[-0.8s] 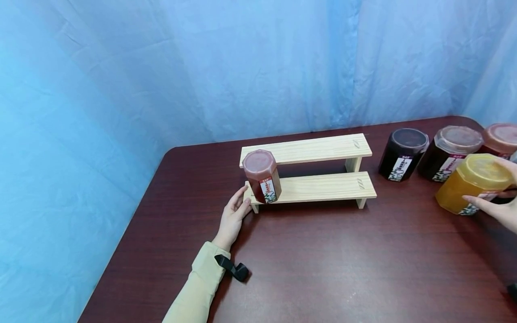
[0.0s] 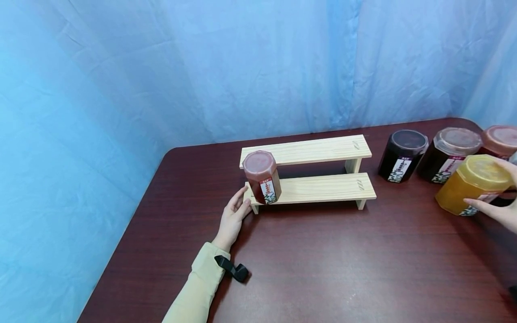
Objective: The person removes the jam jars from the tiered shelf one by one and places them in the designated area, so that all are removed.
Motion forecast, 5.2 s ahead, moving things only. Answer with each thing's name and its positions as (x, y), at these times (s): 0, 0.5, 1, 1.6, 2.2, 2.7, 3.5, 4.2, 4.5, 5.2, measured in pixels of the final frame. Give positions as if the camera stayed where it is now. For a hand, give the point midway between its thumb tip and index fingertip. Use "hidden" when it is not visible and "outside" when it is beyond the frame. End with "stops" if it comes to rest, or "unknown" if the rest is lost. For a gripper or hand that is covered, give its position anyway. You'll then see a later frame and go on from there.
red jam jar: (262, 177) (262, 177) (262, 177) (262, 177) (262, 177) (262, 177) (262, 177) (261, 176) (263, 177) (276, 183)
right hand: (478, 179) (487, 183) (450, 190) (393, 181) (332, 176) (297, 179) (270, 178) (269, 176) (270, 178) (284, 185)

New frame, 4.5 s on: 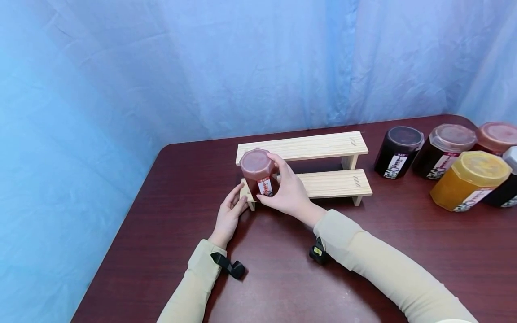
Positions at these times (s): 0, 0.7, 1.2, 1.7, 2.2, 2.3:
red jam jar: (259, 174) (273, 180) (284, 184) (308, 188) (349, 184) hidden
right hand: (267, 175) (280, 182) (293, 185) (318, 190) (359, 185) unknown

